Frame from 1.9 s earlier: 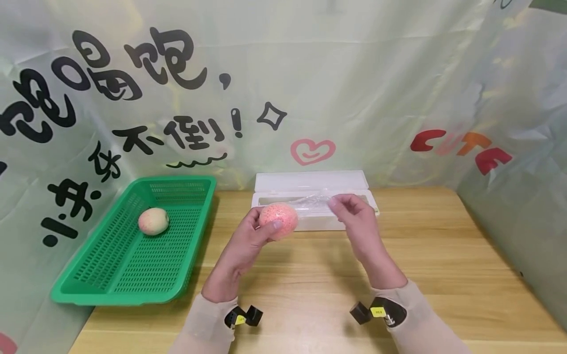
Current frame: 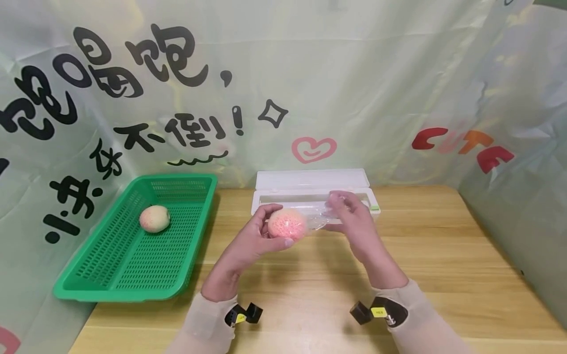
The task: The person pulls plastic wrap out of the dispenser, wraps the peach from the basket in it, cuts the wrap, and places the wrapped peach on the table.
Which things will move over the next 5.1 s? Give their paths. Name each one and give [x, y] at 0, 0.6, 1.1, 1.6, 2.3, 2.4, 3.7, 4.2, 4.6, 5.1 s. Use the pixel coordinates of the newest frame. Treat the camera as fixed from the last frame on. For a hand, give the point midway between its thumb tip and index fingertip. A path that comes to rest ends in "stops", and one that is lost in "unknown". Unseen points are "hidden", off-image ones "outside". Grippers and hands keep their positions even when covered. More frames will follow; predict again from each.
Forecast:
pink peach in plastic wrap: [287, 225] [301, 238] [294, 229] [306, 239] [301, 235] [301, 236] [303, 237] [302, 231] [303, 234] [304, 243]
left hand: [292, 225] [308, 237] [303, 228] [315, 236] [309, 232] [309, 233] [302, 233] [312, 224] [312, 221] [306, 225]
right hand: [335, 200] [341, 204] [338, 196] [317, 214] [332, 208] [334, 207] [306, 222] [312, 217] [315, 219] [314, 225]

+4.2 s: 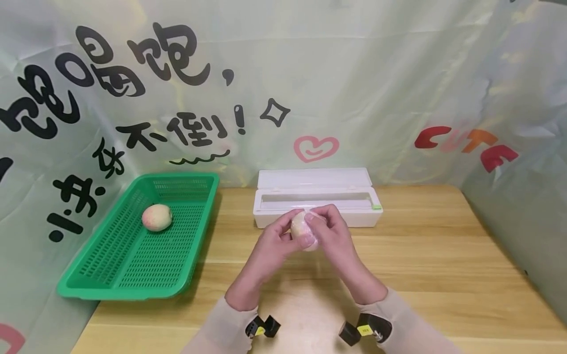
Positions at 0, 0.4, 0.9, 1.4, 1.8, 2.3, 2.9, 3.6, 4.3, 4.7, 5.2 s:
pink peach in plastic wrap: [304, 230] [305, 233] [306, 242] [300, 238] [299, 239] [298, 237] [292, 236] [291, 234] [300, 229] [300, 226] [301, 231]
left hand: [314, 223] [314, 220] [308, 224] [298, 221] [299, 219] [296, 216] [294, 216] [288, 214] [297, 219] [300, 217] [298, 214]
right hand: [314, 216] [318, 219] [316, 225] [310, 220] [312, 222] [305, 220] [297, 230] [297, 226] [305, 221] [304, 223] [305, 218]

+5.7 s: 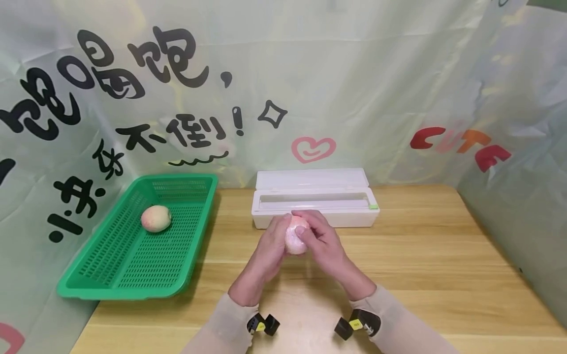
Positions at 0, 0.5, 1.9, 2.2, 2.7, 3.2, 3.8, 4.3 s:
pink peach in plastic wrap: [297, 235] [303, 240] [288, 234] [286, 237] [303, 223] [300, 225] [300, 227] [281, 237]
left hand: [295, 216] [301, 224] [290, 215] [291, 219] [300, 215] [300, 220] [305, 225] [288, 231]
right hand: [299, 221] [307, 221] [294, 235] [293, 239] [305, 225] [307, 225] [306, 228] [311, 231]

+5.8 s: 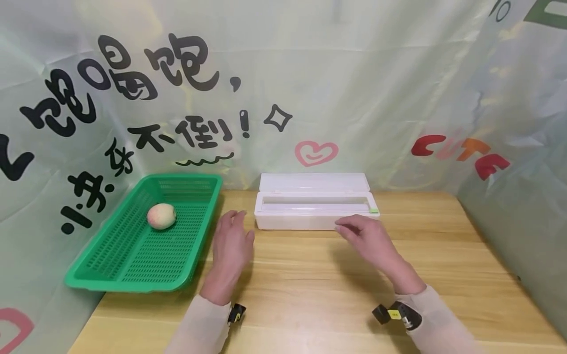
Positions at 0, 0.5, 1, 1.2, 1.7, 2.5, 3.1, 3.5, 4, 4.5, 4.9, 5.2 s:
clear plastic wrap sheet: hidden hidden hidden hidden hidden [318, 205] [321, 199] [317, 198] [317, 202] [317, 195] [318, 191] [318, 190]
left hand: [251, 222] [281, 211] [280, 215] [280, 215] [282, 217] [283, 211] [290, 208] [277, 203] [277, 202] [276, 190] [276, 180] [275, 177]
right hand: [343, 227] [366, 212] [364, 213] [364, 215] [365, 215] [366, 199] [365, 190] [365, 193] [366, 199] [369, 188] [372, 179] [376, 175]

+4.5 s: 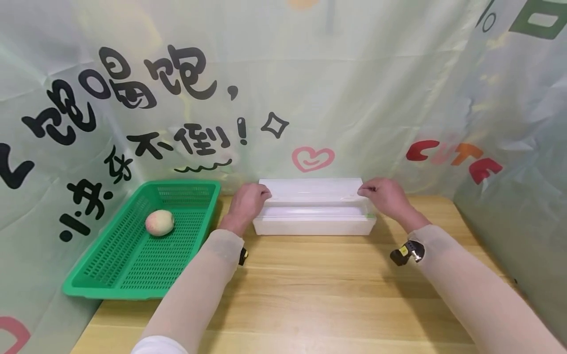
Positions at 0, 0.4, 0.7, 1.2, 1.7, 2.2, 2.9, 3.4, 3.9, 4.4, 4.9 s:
clear plastic wrap sheet: [314, 200] [315, 196] [315, 195] [316, 192] [318, 188] [319, 184] [321, 180] [321, 179] [323, 178] [319, 196] [316, 257]
left hand: [274, 195] [274, 186] [273, 183] [271, 173] [271, 165] [268, 158] [264, 151] [261, 150] [257, 149] [235, 179] [232, 279]
right hand: [365, 192] [368, 184] [372, 180] [377, 171] [383, 163] [391, 156] [406, 148] [416, 145] [427, 147] [425, 195] [407, 286]

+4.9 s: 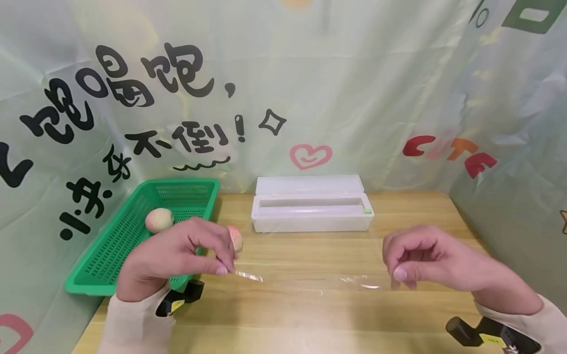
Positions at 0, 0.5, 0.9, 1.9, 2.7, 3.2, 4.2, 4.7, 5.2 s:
clear plastic wrap sheet: [314, 251] [314, 276] [314, 279] [312, 282] [313, 287] stops
left hand: [232, 273] [265, 340] [272, 352] [277, 317] [281, 278] [279, 270] [199, 204] [160, 205] [159, 218]
right hand: [402, 278] [393, 335] [389, 349] [372, 341] [355, 279] [354, 266] [351, 268] [353, 272] [353, 273]

